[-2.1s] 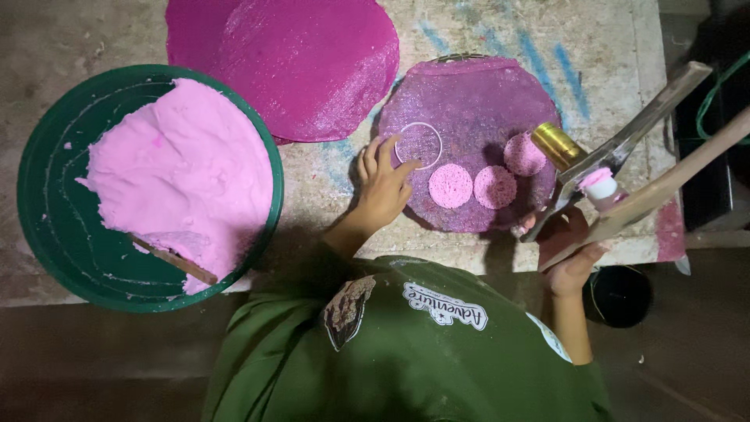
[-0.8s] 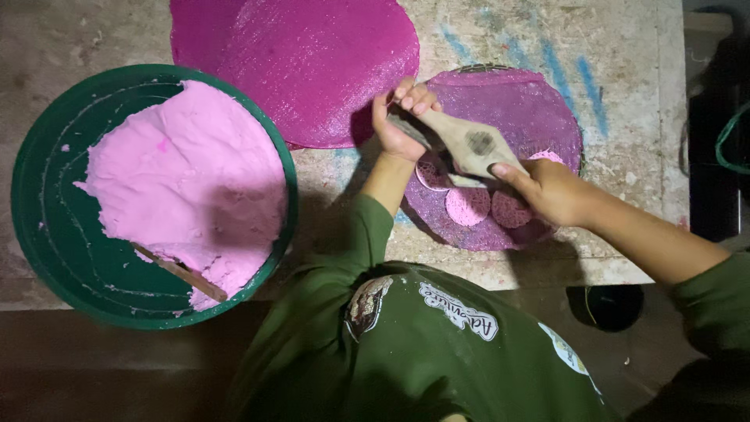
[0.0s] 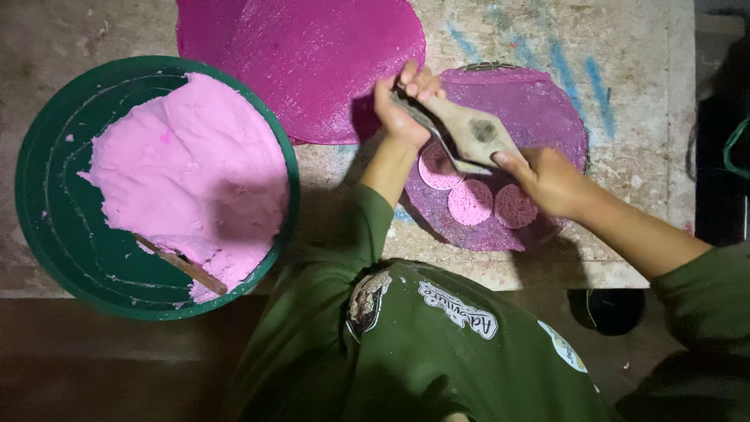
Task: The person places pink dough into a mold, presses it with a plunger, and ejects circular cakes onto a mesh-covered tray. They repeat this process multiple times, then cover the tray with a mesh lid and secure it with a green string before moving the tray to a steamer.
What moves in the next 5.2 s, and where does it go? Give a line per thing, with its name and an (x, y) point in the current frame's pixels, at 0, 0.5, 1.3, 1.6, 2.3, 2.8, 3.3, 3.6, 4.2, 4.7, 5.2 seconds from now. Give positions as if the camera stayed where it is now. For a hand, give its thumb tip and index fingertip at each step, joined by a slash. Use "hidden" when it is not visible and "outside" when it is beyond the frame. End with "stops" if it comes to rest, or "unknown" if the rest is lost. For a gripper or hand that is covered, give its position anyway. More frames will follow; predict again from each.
wooden dough press with brass nozzle: (473, 136) (459, 127) (589, 187) (601, 192) (585, 186) (504, 146) (619, 135) (558, 137) (445, 117) (458, 114) (460, 121)
white ring mold: (441, 168) (441, 168) (436, 138) (444, 107) (440, 149) (433, 143) stops
round tray covered in purple mesh: (496, 158) (496, 158) (496, 158) (489, 158) (497, 154) (497, 154) (487, 153) (479, 141) stops
left hand: (391, 71)/(400, 82) (381, 52)/(397, 66) (429, 171)/(437, 104) (415, 113)/(403, 61) (422, 176)/(431, 170) (419, 96)/(419, 70) (413, 182)/(410, 164) (392, 140)/(361, 118) (362, 51)/(374, 73) (384, 52)/(392, 72) (385, 61)/(391, 79)
right hand: (494, 156)/(512, 178) (481, 156)/(487, 153) (602, 238)/(564, 209) (610, 246)/(568, 217) (594, 241)/(555, 208) (549, 180)/(526, 207) (656, 188)/(598, 167) (597, 171)/(545, 185) (479, 133)/(484, 144) (489, 131)/(506, 142) (490, 132)/(500, 146)

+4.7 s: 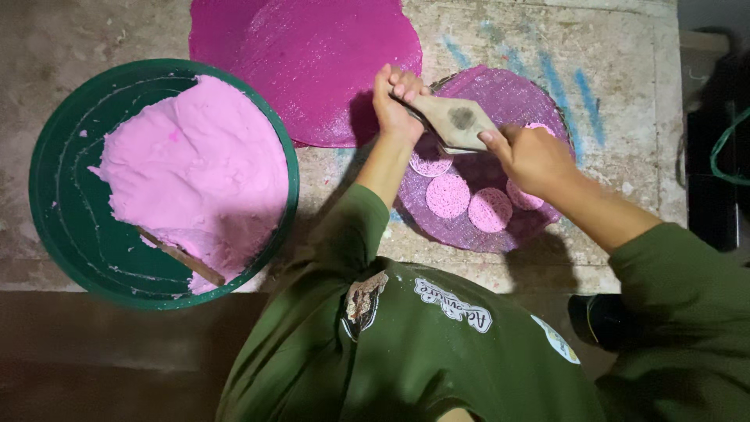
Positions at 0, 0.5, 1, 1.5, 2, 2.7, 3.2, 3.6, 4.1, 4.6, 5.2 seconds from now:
wooden dough press with brass nozzle: (455, 123) (456, 130) (415, 116) (332, 313) (151, 154) (123, 191) (123, 182) (162, 181) (159, 186) (199, 166) (153, 163)
flat wooden spatula stick: (182, 256) (182, 256) (182, 256) (182, 256) (182, 256) (200, 212) (233, 188) (202, 168) (241, 169) (181, 187) (84, 180)
left hand: (384, 64)/(392, 84) (385, 74)/(391, 90) (445, 147)/(442, 145) (267, 323)/(300, 289) (162, 200)/(193, 181) (142, 182)/(117, 176) (158, 177)/(93, 159) (175, 180)/(115, 138) (209, 208)/(118, 149) (213, 175)/(194, 156) (189, 175)/(127, 131)
right hand: (484, 138)/(501, 150) (484, 140)/(496, 154) (479, 179)/(514, 127) (390, 308)/(405, 266) (179, 41)/(141, 29) (255, 186)/(245, 179) (299, 164)/(292, 158) (290, 136)/(268, 122) (300, 149)/(286, 143) (266, 160)/(244, 154) (199, 147)/(175, 138)

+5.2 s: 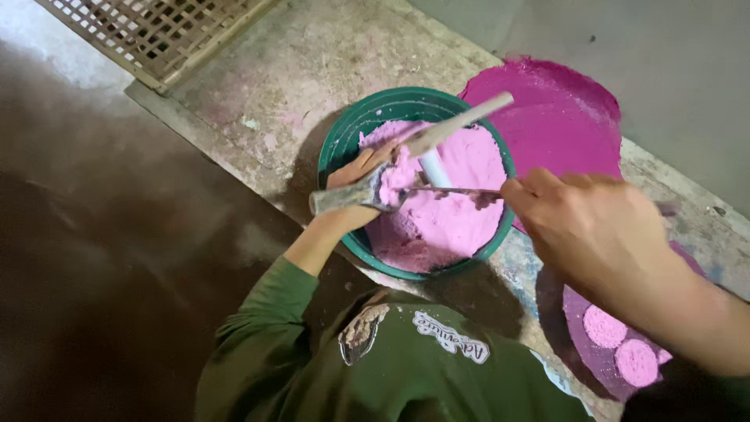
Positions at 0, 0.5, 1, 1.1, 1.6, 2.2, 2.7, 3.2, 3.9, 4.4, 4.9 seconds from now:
wooden dough press with brass nozzle: (396, 178) (361, 156) (370, 142) (381, 144) (395, 134) (547, 314) (655, 308) (614, 282) (605, 279) (651, 307) (713, 397)
white ring mold: (600, 275) (600, 275) (600, 275) (600, 275) (600, 275) (600, 275) (600, 275) (600, 275) (600, 275) (591, 273) (583, 274)
flat wooden spatula stick: (463, 191) (464, 172) (445, 174) (430, 173) (399, 234) stops
left hand: (413, 200)/(397, 150) (388, 173)/(377, 139) (386, 153)/(372, 113) (385, 159)/(372, 117) (381, 176)/(389, 171) (538, 317)/(558, 292) (620, 313)/(677, 279) (586, 199)/(597, 209) (572, 200)/(589, 219) (541, 274)/(551, 264) (532, 278)/(575, 247)
right hand: (515, 209)/(500, 194) (491, 199)/(490, 180) (446, 202)/(441, 171) (440, 195)/(436, 165) (459, 193)/(459, 148) (574, 343)/(604, 317) (718, 363)/(623, 346) (630, 315)/(610, 340) (627, 308)/(599, 316) (665, 351)/(622, 323) outside/(666, 386)

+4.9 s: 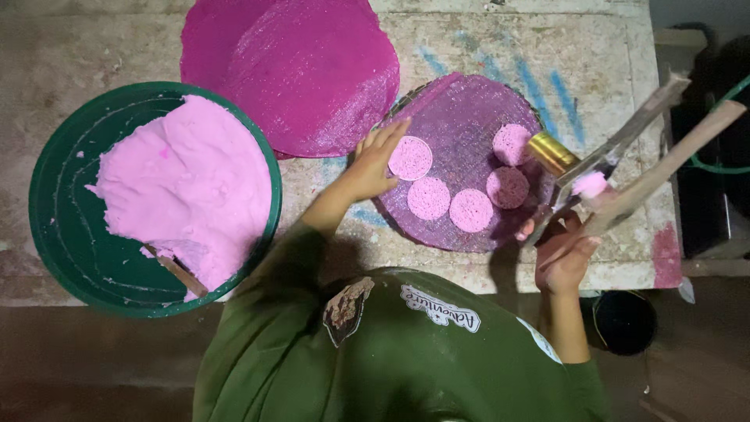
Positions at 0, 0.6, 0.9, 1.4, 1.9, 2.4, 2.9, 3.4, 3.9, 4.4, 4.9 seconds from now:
wooden dough press with brass nozzle: (592, 190) (618, 212) (619, 237) (507, 194) (479, 163) (482, 152) (493, 151) (481, 145) (594, 177) (578, 195) (395, 293)
white ring mold: (410, 158) (449, 157) (459, 169) (461, 176) (461, 176) (461, 176) (461, 176) (461, 176) (456, 178) (441, 131) (432, 101)
left hand: (397, 180)/(409, 123) (437, 185)/(458, 115) (464, 177)/(475, 130) (439, 85)/(482, 99) (403, 82)/(416, 101) (417, 70)/(424, 88) (425, 83)/(431, 95) (413, 68)/(427, 81) (447, 207)/(464, 148) (462, 176)/(494, 98) (403, 274)/(423, 250)
right hand: (599, 242)/(556, 203) (617, 266)/(565, 225) (613, 291)/(572, 244) (555, 207)/(524, 238) (503, 180)/(509, 212) (499, 172)/(512, 177) (512, 169)/(523, 189) (498, 166)/(504, 175) (605, 231)/(566, 205) (561, 245)/(559, 230) (453, 295)/(463, 229)

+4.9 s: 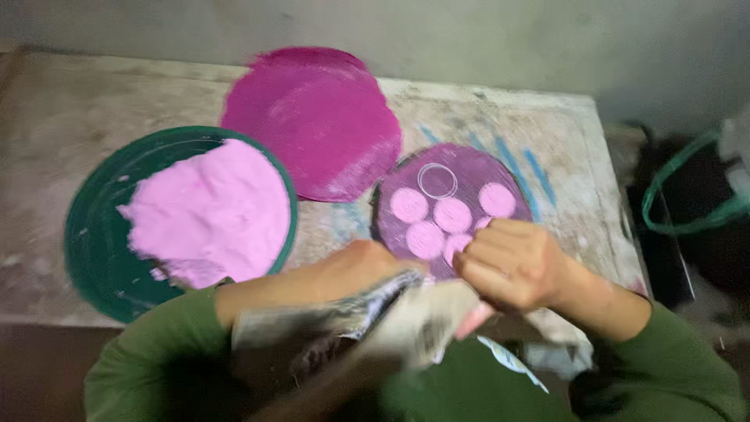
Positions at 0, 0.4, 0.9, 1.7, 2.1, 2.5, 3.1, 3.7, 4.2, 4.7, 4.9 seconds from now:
wooden dough press with brass nozzle: (404, 316) (305, 333) (171, 226) (117, 256) (105, 243) (172, 233) (170, 210) (154, 200) (163, 204) (180, 224) (189, 219)
flat wooden spatula stick: (173, 279) (173, 279) hidden hidden (203, 249) (177, 214) (76, 206) (194, 230) (206, 207) (161, 220) (162, 229)
left hand: (411, 303)/(428, 284) (277, 323)/(296, 296) (184, 268)/(206, 274) (140, 248)/(110, 242) (133, 236)/(80, 222) (197, 240)/(155, 200) (185, 220)/(160, 205) (183, 210)/(142, 179) (180, 207)/(133, 175) (202, 234)/(191, 210) (205, 232)/(178, 196)
right hand: (456, 316)/(464, 258) (351, 313)/(361, 296) (216, 141)/(184, 143) (219, 256)/(225, 255) (250, 237)/(248, 239) (244, 195)/(237, 193) (215, 213)/(164, 193) (258, 230)/(233, 213) (256, 205)/(244, 196) (248, 200)/(226, 198) (232, 211)/(217, 202)

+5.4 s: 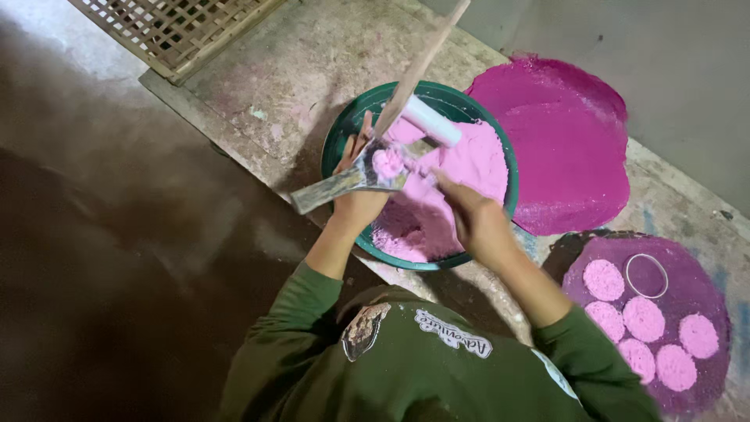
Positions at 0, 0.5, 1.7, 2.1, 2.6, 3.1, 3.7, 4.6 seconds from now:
wooden dough press with brass nozzle: (387, 155) (368, 135) (582, 377) outside outside outside (614, 390) (614, 337)
white ring mold: (647, 275) (647, 275) (647, 275) (647, 275) (647, 275) (580, 322) (594, 332) (594, 332)
round tray covered in purple mesh: (646, 321) (646, 321) (646, 321) (632, 336) (626, 334) (643, 336) stops
flat wooden spatula stick: (428, 173) (416, 198) (405, 227) stops
left hand: (391, 164)/(366, 120) (375, 145)/(357, 107) (542, 363)/(567, 349) (611, 268)/(618, 245) (528, 282)/(530, 259) (532, 335)/(574, 283) (612, 270)/(668, 288) (576, 235)/(588, 242)
right hand: (449, 204)/(438, 175) (438, 217)/(424, 187) outside/(711, 388) outside outside outside outside (637, 384)/outside

